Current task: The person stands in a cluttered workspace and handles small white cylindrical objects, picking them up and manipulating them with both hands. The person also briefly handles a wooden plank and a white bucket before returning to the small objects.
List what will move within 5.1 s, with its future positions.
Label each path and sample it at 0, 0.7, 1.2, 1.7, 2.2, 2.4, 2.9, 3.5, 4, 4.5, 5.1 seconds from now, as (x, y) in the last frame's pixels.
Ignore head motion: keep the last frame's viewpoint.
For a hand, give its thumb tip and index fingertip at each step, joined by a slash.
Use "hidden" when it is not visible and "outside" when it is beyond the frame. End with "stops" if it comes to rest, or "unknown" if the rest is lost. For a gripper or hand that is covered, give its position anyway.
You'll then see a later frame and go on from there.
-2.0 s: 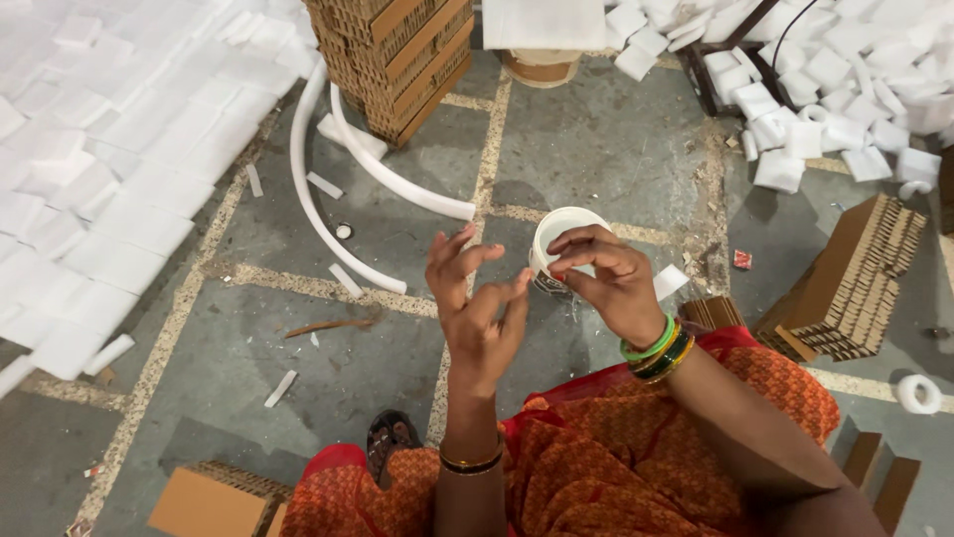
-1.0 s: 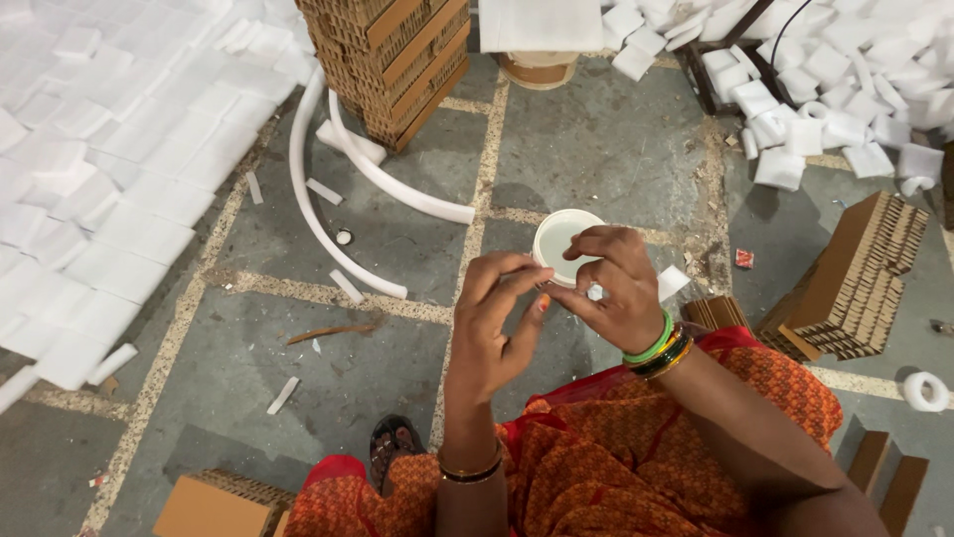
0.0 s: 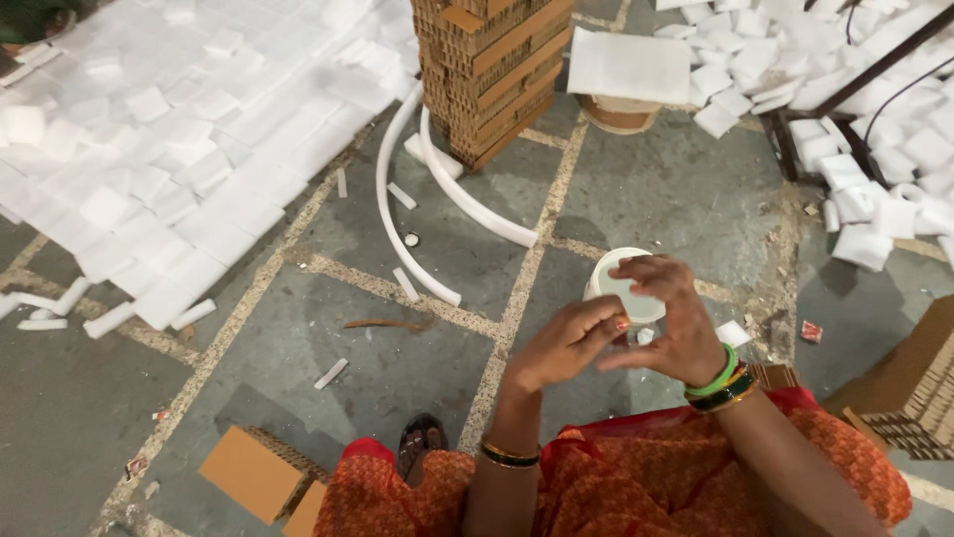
left hand: (630, 330)/(627, 338) (686, 367)/(675, 408) (708, 423)/(708, 450) (703, 407)/(719, 454) (692, 374)/(696, 419) (695, 359)/(709, 405) (703, 351)/(700, 369) (652, 308)/(654, 317) (677, 328)/(679, 306) (664, 324)/(666, 300) (669, 329)/(663, 302)
right hand: (604, 369)/(633, 287) (670, 422)/(662, 260) (698, 462)/(653, 295) (715, 464)/(660, 302) (706, 423)/(660, 265) (726, 385)/(658, 242) (700, 315)/(641, 229) (690, 265)/(630, 245) (680, 284)/(615, 256) (665, 294)/(634, 249) (648, 292)/(637, 248)

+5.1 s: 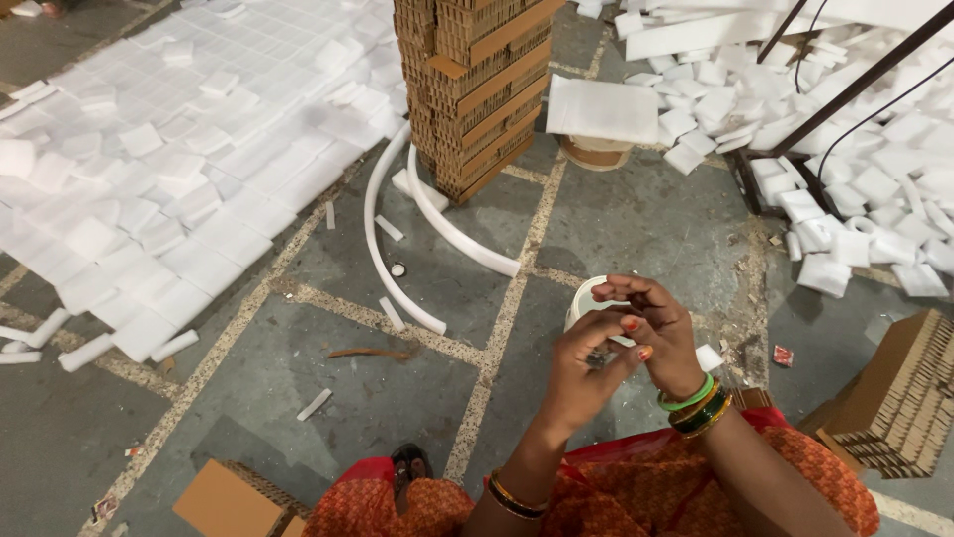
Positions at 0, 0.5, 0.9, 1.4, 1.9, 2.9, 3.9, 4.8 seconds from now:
left hand: (645, 353)/(639, 328) (636, 355)/(634, 331) (592, 344)/(609, 384) (557, 314)/(580, 346) (527, 319)/(547, 344) (575, 311)/(554, 288) (572, 312)/(569, 302) (565, 313)/(560, 314)
right hand: (624, 318)/(614, 278) (629, 319)/(602, 290) (582, 353)/(584, 330) (583, 356)/(575, 317) (592, 346)/(585, 355) (602, 361)/(565, 327) (635, 328)/(603, 313) (629, 333)/(604, 337)

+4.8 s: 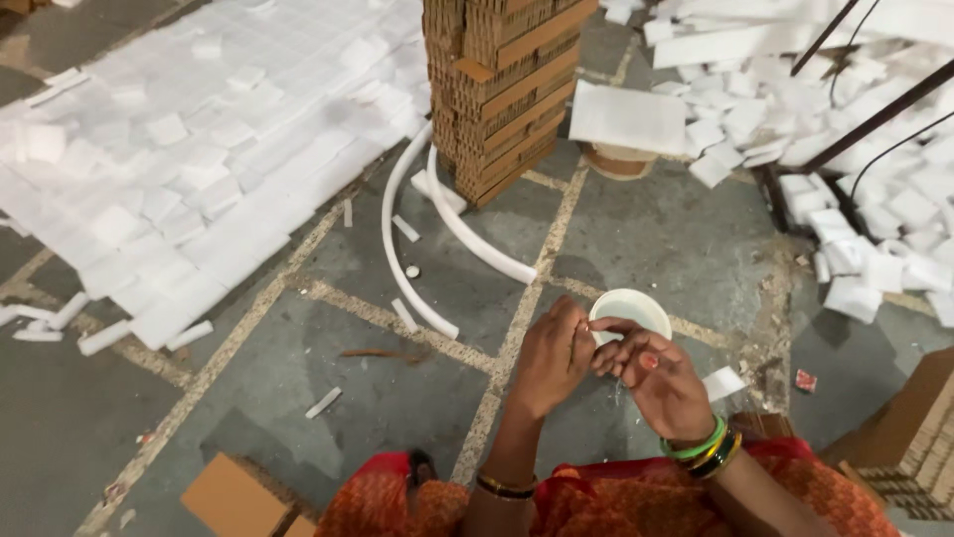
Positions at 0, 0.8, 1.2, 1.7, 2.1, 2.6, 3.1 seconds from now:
left hand: (586, 328)/(580, 328) (610, 338)/(606, 326) (587, 341)/(586, 328) (582, 339)/(574, 332) (599, 342)/(591, 338) (591, 341)/(587, 333) (570, 338)/(565, 344)
right hand: (652, 353)/(625, 355) (665, 342)/(634, 344) (660, 353)/(630, 363) (652, 378)/(624, 387) (621, 368)/(620, 352) (599, 379)/(600, 357) (603, 400)/(598, 386)

